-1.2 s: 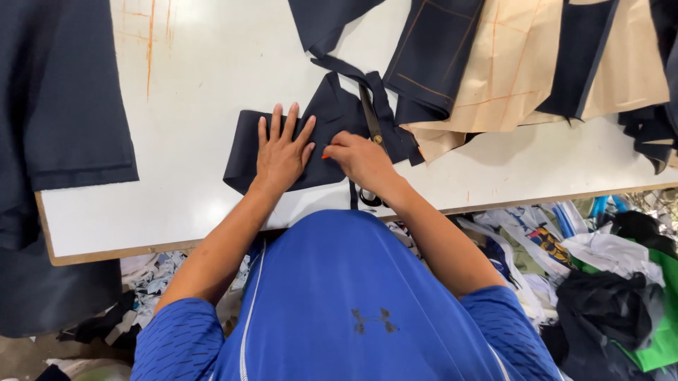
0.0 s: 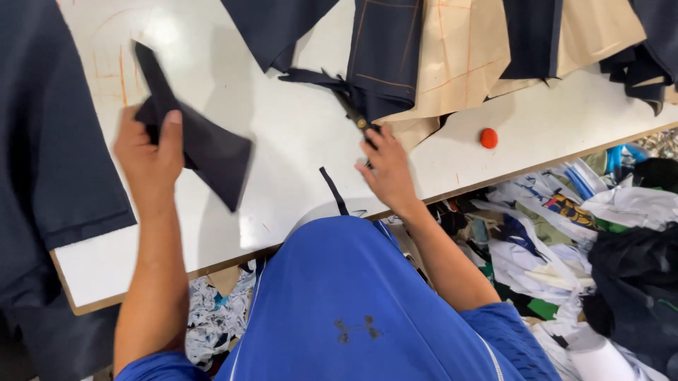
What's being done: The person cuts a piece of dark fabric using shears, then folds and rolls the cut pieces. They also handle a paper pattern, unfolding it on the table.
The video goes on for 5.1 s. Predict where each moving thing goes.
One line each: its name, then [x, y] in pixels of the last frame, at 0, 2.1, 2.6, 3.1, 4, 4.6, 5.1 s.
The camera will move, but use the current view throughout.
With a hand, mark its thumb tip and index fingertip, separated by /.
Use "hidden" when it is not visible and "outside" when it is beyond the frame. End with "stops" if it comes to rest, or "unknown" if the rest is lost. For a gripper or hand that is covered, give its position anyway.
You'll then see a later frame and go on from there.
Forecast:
black-handled shears: [361, 123] [340, 149] [340, 149] [340, 149] [340, 149] [330, 145] [165, 188]
tapered dark fabric piece with chalk cross: [201, 143] [309, 156] [289, 151] stops
large ragged dark fabric remnant: [278, 26] hidden hidden hidden [106, 138] [102, 152] [106, 157]
long dark fabric strip: hidden hidden hidden [214, 185] [245, 61] stops
curled dark fabric scrap: [316, 78] hidden hidden [284, 213] stops
right hand: [355, 168]/[359, 147] [359, 167]/[365, 159] [207, 192]/[193, 130] [299, 178]/[300, 179] [390, 180]/[393, 151] [406, 182]/[408, 145] [277, 212]/[262, 174]

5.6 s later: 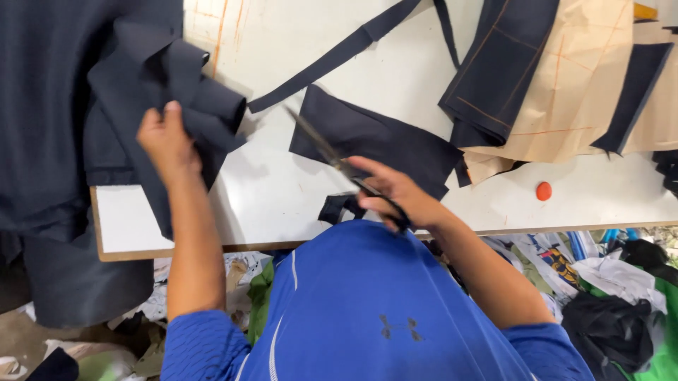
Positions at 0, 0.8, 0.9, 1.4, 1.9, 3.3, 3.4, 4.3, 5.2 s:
black-handled shears: [345, 168] [412, 51] [412, 51] [403, 58] [430, 11] hidden hidden outside outside
large ragged dark fabric remnant: [164, 95] [183, 124] [183, 122] [201, 122] [214, 112] [208, 97] [213, 93] [289, 106] [289, 106]
long dark fabric strip: [350, 44] [350, 44] [350, 44] [350, 44] [350, 44] [543, 178] [610, 207] [529, 218] [474, 157]
left hand: [169, 106]/[166, 122] [142, 132]/[132, 164] [148, 127]/[140, 159] [199, 134]/[201, 143] [235, 138]/[235, 130] [211, 122]/[210, 111] [214, 120]/[217, 119] [356, 94]/[354, 79] [341, 104]/[338, 94]
right hand: [363, 201]/[354, 157] [483, 103]/[529, 93] [539, 95]/[590, 104] [394, 82]/[420, 58] [424, 34]/[431, 23] [576, 194]/[575, 189] [626, 233]/[633, 223] [546, 210]/[558, 197] [452, 163]/[434, 146]

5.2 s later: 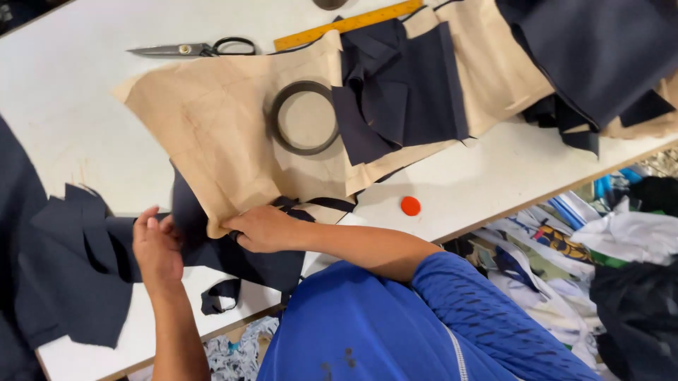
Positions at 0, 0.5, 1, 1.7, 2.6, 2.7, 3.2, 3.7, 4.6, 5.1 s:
long dark fabric strip: [291, 208] [311, 223] [432, 117] [382, 121] [376, 118] [377, 117] [363, 144] [302, 211] [266, 166] [266, 166]
brown paper trouser pattern on cut fabric: [254, 138] [258, 147] [278, 137] [278, 137] [278, 137] [273, 122] [263, 144] [244, 129] stops
large dark metal ring weight: [305, 117] [305, 117] [305, 117] [208, 127] [95, 94] stops
bunch of small dark fabric cut pieces: [397, 90] [397, 90] [397, 90] [397, 90] [397, 90] [397, 90] [397, 90] [397, 90] [356, 112] [363, 107]
left hand: [156, 218]/[152, 211] [147, 182]/[116, 163] [252, 146]/[236, 135] [182, 146]/[173, 142] [244, 159]/[230, 138] [269, 169]/[258, 147] [233, 203]/[223, 177] [313, 208]/[314, 167] [345, 171]/[336, 140] [343, 173]/[337, 151]
right hand: [239, 235]/[224, 225] [328, 229]/[302, 219] [432, 135]/[437, 106] [388, 124]/[382, 110] [380, 120]/[375, 105] [381, 124]/[376, 106] [368, 149]/[360, 135] [307, 202]/[290, 193] [375, 52]/[374, 45] [312, 151]/[300, 142]

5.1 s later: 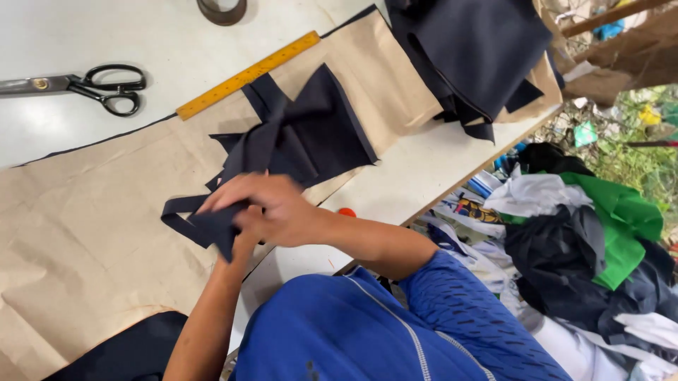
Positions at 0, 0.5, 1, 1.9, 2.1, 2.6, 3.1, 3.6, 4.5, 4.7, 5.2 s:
tapered dark fabric piece with chalk cross: [127, 355] [127, 355] [127, 355] [127, 355] [127, 355] [127, 355] [127, 355] [127, 355] outside [176, 351] [209, 285]
long dark fabric strip: [180, 215] [180, 215] [180, 215] [202, 194] hidden hidden hidden hidden hidden hidden hidden
bunch of small dark fabric cut pieces: [286, 143] [272, 148] [272, 148] [264, 128] [237, 140] outside [146, 52] stops
left hand: [278, 202]/[267, 179] [208, 236]/[205, 220] [218, 242]/[213, 226] [249, 166]/[247, 156] [222, 160]/[210, 146] [240, 1]/outside [130, 148]/[74, 135] [56, 367]/[23, 380] outside [63, 378]/[39, 368] [15, 377]/[6, 379]
right hand: [239, 209]/[222, 200] [423, 106]/[429, 98] [449, 97]/[485, 68] [295, 166]/[298, 157] [253, 202]/[248, 196] [316, 138]/[321, 121] [325, 140]/[326, 130] [326, 147]/[326, 138] outside/[131, 362] [195, 361]/[174, 344] [197, 339]/[171, 328]

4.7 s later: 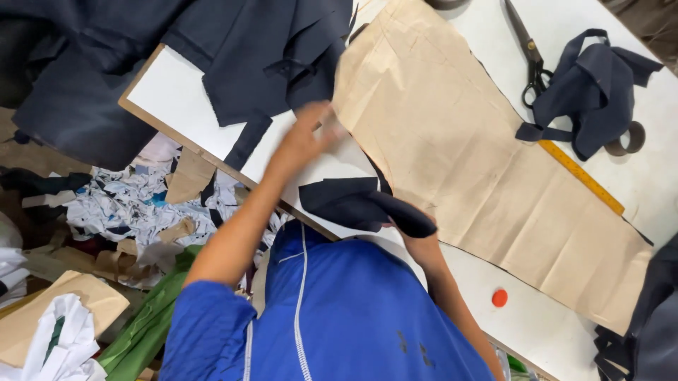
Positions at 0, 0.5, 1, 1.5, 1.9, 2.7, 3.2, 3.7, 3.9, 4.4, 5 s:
tapered dark fabric piece with chalk cross: [362, 205] [461, 218] [579, 180] [448, 149] stops
large ragged dark fabric remnant: [273, 66] [280, 61] [270, 62] [266, 58] [280, 86] [328, 135] [504, 136] [532, 174] [511, 151] [477, 147] [503, 158]
left hand: [335, 132]/[331, 110] [291, 86]/[290, 81] [278, 104]/[269, 80] [293, 106]/[258, 69] [293, 125]/[294, 104] [291, 135]/[295, 111] [488, 138]/[480, 117] [558, 152]/[546, 133] [532, 126]/[525, 122] [480, 172]/[485, 170] [502, 196]/[512, 170]
right hand: [386, 229]/[386, 206] [488, 241]/[471, 214] [610, 212]/[587, 182] [499, 217]/[489, 210] [482, 238]/[475, 227] [440, 236]/[434, 225] [481, 266]/[470, 237] [573, 286]/[558, 267] [598, 278]/[584, 261] [571, 284]/[563, 269] [659, 379]/[660, 376]

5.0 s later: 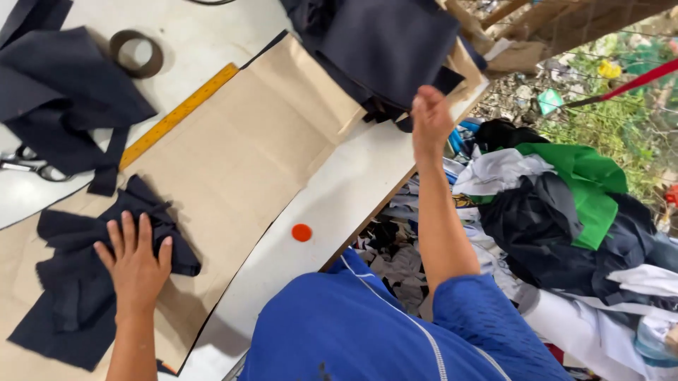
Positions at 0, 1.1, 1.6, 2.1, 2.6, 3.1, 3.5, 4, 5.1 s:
tapered dark fabric piece with chalk cross: [48, 339] [116, 203] [156, 121] [156, 121] [156, 121] [156, 121] [156, 121] hidden hidden
large ragged dark fabric remnant: [106, 249] [31, 224] [92, 214] [109, 157] [124, 104] stops
stack of dark fabric panels: [390, 48] [392, 37] [390, 35] [363, 28] [235, 149] [236, 177] [238, 196] [238, 196] [240, 190]
rectangular dark fabric panel: hidden hidden hidden hidden hidden hidden [218, 204] [145, 251] [134, 257]
left hand: [167, 240]/[141, 215] [35, 229]/[9, 228] [34, 213]/[54, 228] unknown
right hand: [418, 100]/[417, 93] [440, 45]/[441, 32] [446, 40]/[457, 36] [403, 31]/[406, 1] [261, 206]/[250, 182] [284, 166]/[286, 151] [238, 233]/[224, 228] [279, 180]/[287, 159] [245, 208]/[253, 199]

